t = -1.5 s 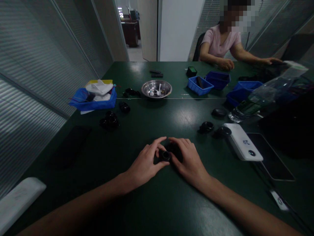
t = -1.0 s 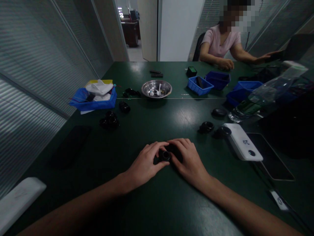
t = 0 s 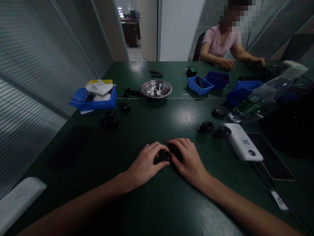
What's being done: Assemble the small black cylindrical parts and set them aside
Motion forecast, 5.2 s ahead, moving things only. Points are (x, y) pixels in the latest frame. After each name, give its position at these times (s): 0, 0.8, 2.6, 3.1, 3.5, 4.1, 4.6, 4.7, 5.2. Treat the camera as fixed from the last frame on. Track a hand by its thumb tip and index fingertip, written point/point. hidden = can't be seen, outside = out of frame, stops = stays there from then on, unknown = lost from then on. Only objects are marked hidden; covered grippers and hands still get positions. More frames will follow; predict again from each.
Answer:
small black cylindrical part: (165, 155) (165, 156) (220, 140) stops
small black cylindrical part: (113, 124) (113, 124) (113, 124) (113, 124) (113, 124) (112, 123) (147, 143) (166, 160) (169, 162)
left hand: (166, 162)/(168, 154) (164, 162)/(162, 143) unknown
right hand: (172, 153)/(167, 144) (168, 161)/(160, 150) (223, 146)/(227, 137) (223, 145)/(231, 139) (224, 146)/(228, 139) (217, 154)/(213, 147) (200, 164)/(193, 158) (183, 169)/(179, 156) (170, 168)/(168, 159)

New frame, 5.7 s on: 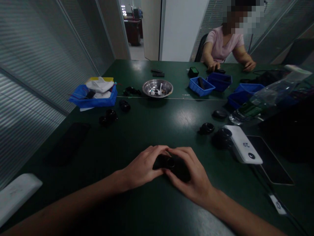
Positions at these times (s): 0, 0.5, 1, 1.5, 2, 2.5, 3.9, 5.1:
right hand: (171, 170)/(169, 152) (173, 171)/(169, 147) (176, 173)/(168, 148) (173, 172)/(167, 148) (178, 171)/(168, 148) (178, 172)/(169, 148) (170, 173)/(166, 148) (178, 173)/(168, 148)

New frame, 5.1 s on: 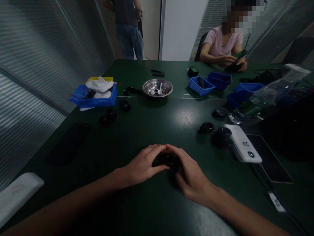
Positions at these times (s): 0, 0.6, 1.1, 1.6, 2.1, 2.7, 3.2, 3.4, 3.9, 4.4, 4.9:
left hand: (168, 168)/(171, 151) (167, 167)/(170, 153) (168, 167)/(171, 153) (169, 168)/(171, 153) (168, 167)/(171, 152) (168, 167)/(173, 147) (168, 168)/(171, 156) (167, 168)/(169, 149) (166, 167)/(171, 156) stops
right hand: (178, 172)/(168, 147) (176, 172)/(167, 147) (174, 169)/(166, 148) (176, 168)/(167, 148) (176, 168)/(167, 148) (184, 157)/(177, 144) (192, 166)/(178, 154) (180, 161)/(174, 157) (172, 166)/(169, 149) (173, 165)/(162, 150) (176, 162)/(168, 156)

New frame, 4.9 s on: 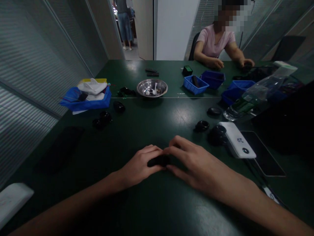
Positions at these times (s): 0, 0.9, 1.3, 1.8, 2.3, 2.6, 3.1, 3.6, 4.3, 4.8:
right hand: (173, 163)/(164, 158) (169, 166)/(161, 160) (172, 169)/(160, 164) (166, 169)/(159, 165) (168, 164)/(165, 157) (167, 165)/(166, 157) (170, 164)/(162, 160) (168, 169)/(161, 163) (169, 167)/(160, 162) (168, 164)/(165, 159)

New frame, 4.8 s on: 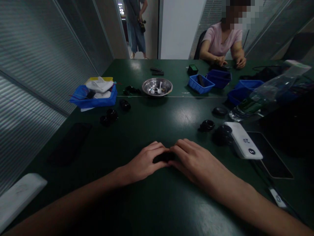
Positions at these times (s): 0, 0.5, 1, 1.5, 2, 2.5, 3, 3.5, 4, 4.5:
right hand: (173, 161)/(170, 156) (176, 164)/(166, 161) (169, 165)/(169, 151) (173, 165)/(172, 149) (180, 162)/(172, 147) (176, 166)/(172, 145) (173, 166)/(172, 142) (172, 166)/(172, 141) (174, 163)/(173, 140) (172, 163)/(170, 146)

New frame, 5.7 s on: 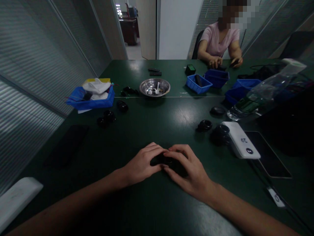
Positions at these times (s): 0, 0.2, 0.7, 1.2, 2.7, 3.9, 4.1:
small black cylindrical part: (164, 160) (163, 160) (164, 157) (165, 157) (164, 155) (168, 154) (191, 145)
left hand: (165, 166)/(168, 158) (165, 166)/(168, 158) (166, 165)/(169, 155) (170, 169)/(164, 138) stops
right hand: (169, 167)/(164, 155) (171, 167)/(163, 158) (178, 152)/(175, 145) (175, 151)/(177, 135) (185, 145)/(176, 133) (173, 157)/(168, 147) (191, 147)/(190, 138)

